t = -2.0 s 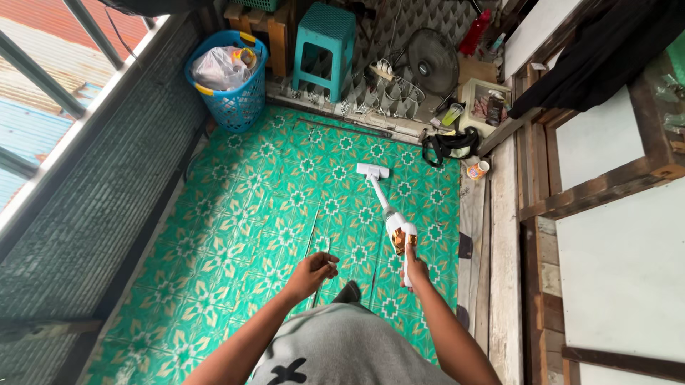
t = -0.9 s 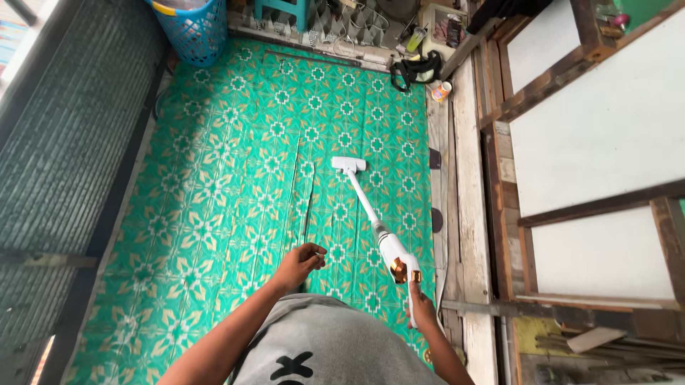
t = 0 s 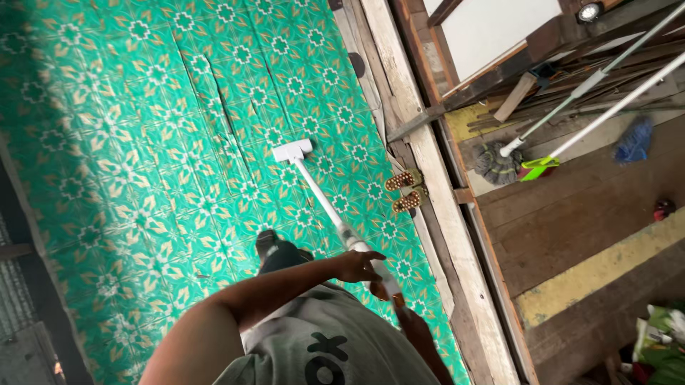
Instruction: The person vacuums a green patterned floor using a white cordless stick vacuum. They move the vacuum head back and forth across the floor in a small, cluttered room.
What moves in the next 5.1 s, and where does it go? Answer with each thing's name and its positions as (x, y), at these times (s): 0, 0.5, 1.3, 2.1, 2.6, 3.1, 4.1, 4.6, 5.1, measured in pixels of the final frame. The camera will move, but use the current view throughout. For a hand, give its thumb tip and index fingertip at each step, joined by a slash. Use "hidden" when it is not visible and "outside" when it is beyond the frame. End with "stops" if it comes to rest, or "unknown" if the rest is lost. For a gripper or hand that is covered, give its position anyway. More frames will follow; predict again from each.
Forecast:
white cordless stick vacuum: (354, 244) (317, 135) outside outside (250, 5) (295, 147) (312, 199) (263, 64) outside
left hand: (382, 282)/(381, 274) (347, 165)/(340, 146) outside outside (266, 45)/(262, 7) (325, 179)/(324, 159) (340, 236)/(339, 213) (264, 97)/(268, 69) outside
right hand: (397, 304)/(398, 318) (351, 180)/(351, 199) outside outside (279, 65)/(287, 67) (328, 210)/(333, 206) (342, 269)/(351, 267) (297, 116)/(307, 121) outside

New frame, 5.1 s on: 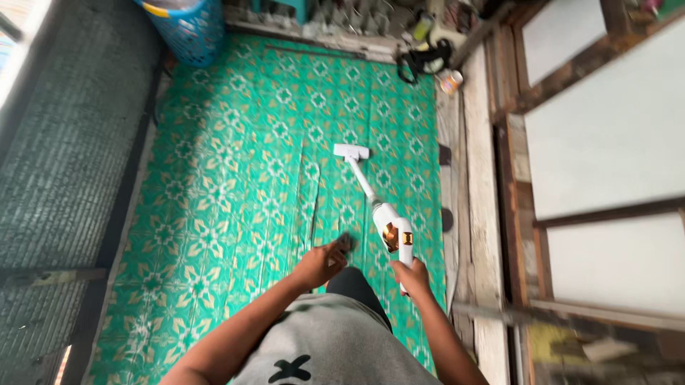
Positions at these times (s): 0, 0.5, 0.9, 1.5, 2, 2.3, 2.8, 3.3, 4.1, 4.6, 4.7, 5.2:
white cordless stick vacuum: (380, 211) (380, 104) (386, 101) (382, 206) (377, 317) (384, 375) (385, 343) (381, 222) (386, 85) (381, 75) (380, 78) (375, 158)
left hand: (341, 265)/(346, 247) (357, 152)/(358, 143) (363, 143)/(364, 136) (344, 244)/(347, 235) (364, 379)/(369, 363) outside outside (356, 269)/(358, 259) (353, 111)/(354, 108) (358, 95)/(358, 88) (357, 99)/(356, 94) (336, 190)/(336, 184)
right hand: (393, 263)/(398, 269) (390, 141)/(394, 147) (398, 137)/(401, 143) (395, 254)/(400, 265) outside outside outside (391, 278)/(397, 276) (393, 124)/(397, 125) (385, 107)/(390, 111) (385, 114)/(390, 117) (380, 206)/(385, 207)

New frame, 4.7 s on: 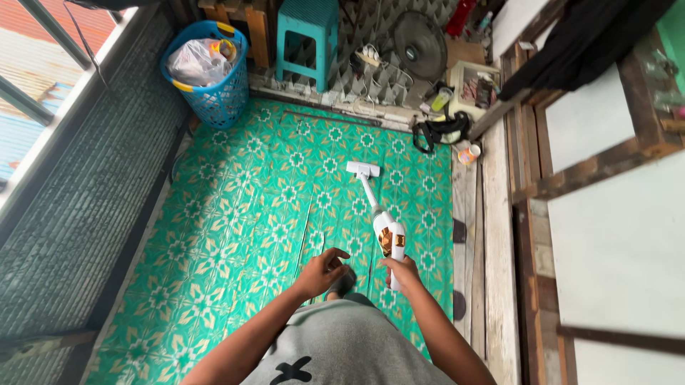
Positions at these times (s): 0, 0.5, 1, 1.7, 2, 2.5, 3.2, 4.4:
white cordless stick vacuum: (381, 217) (366, 325) outside outside outside outside (383, 239) outside
left hand: (346, 268)/(346, 257) outside outside outside outside outside (335, 312)/(340, 306) outside
right hand: (383, 261)/(389, 263) outside outside outside outside outside (386, 268)/(409, 247) outside

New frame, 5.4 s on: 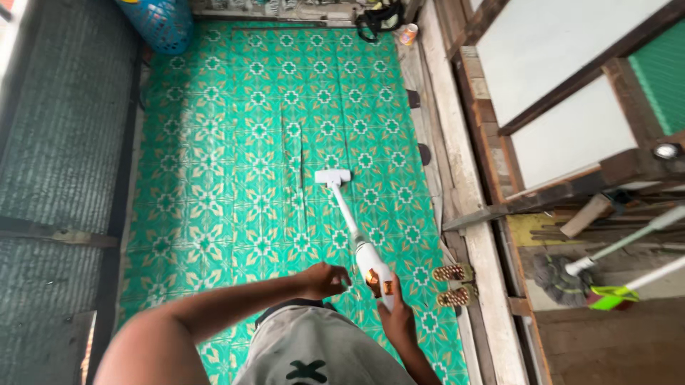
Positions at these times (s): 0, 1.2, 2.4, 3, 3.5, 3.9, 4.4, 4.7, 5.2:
white cordless stick vacuum: (362, 247) (335, 41) (338, 69) (353, 187) (371, 255) (369, 215) (348, 111) (336, 57) (337, 1)
left hand: (343, 290)/(348, 283) (316, 62)/(318, 63) (310, 98)/(314, 98) (333, 217)/(338, 216) (360, 279)/(366, 277) (362, 242)/(366, 241) (321, 118)/(325, 118) (316, 67)/(321, 68) (308, 7)/(312, 8)
right hand: (377, 304)/(398, 274) (347, 73)/(363, 51) (354, 100)/(370, 77) (370, 233)/(386, 211) (392, 316)/(404, 299) (387, 266)/(400, 253) (364, 144)/(376, 138) (350, 87)/(361, 84) (347, 23)/(357, 24)

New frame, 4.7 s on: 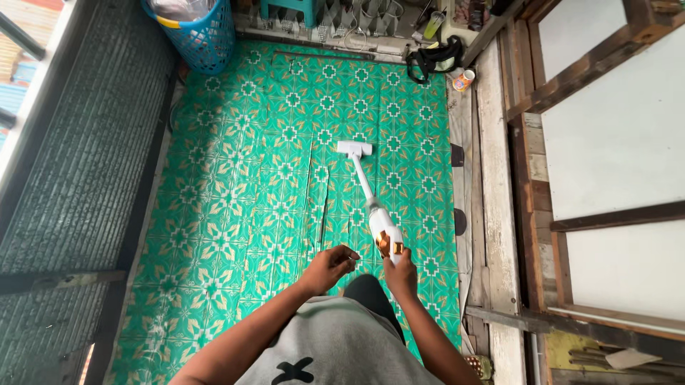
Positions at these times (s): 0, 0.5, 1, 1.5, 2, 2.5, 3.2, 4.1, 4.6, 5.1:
white cordless stick vacuum: (377, 213) (389, 133) (387, 129) (381, 206) (386, 315) outside (381, 357) (388, 157) (392, 117) (388, 160)
left hand: (350, 262)/(356, 259) (355, 165)/(359, 162) (352, 156)/(356, 154) (336, 242)/(342, 240) (339, 365)/(343, 361) outside outside (346, 198)/(350, 198) (356, 132)/(360, 133) (345, 186)/(350, 186)
right hand: (387, 257)/(401, 252) (396, 163)/(408, 163) (396, 151)/(408, 154) (396, 246)/(410, 241) (403, 371)/(418, 365) outside outside (399, 195)/(408, 194) (405, 141)/(415, 142) (403, 196)/(415, 197)

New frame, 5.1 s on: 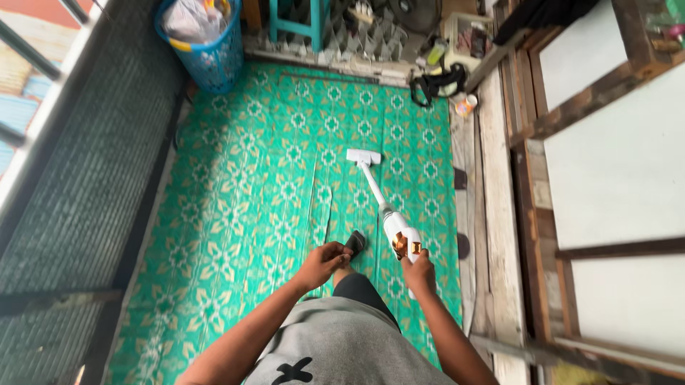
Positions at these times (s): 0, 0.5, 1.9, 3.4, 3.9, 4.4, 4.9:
white cordless stick vacuum: (390, 217) (383, 329) outside (401, 138) (393, 194) (381, 313) outside
left hand: (345, 256)/(350, 254) (329, 377)/(335, 376) outside (369, 149)/(372, 155) (353, 217)/(358, 221) (332, 342)/(338, 343) outside
right hand: (405, 257)/(418, 256) (398, 384)/(414, 378) outside (412, 161)/(423, 165) (408, 233)/(420, 233) (395, 371)/(411, 369) outside

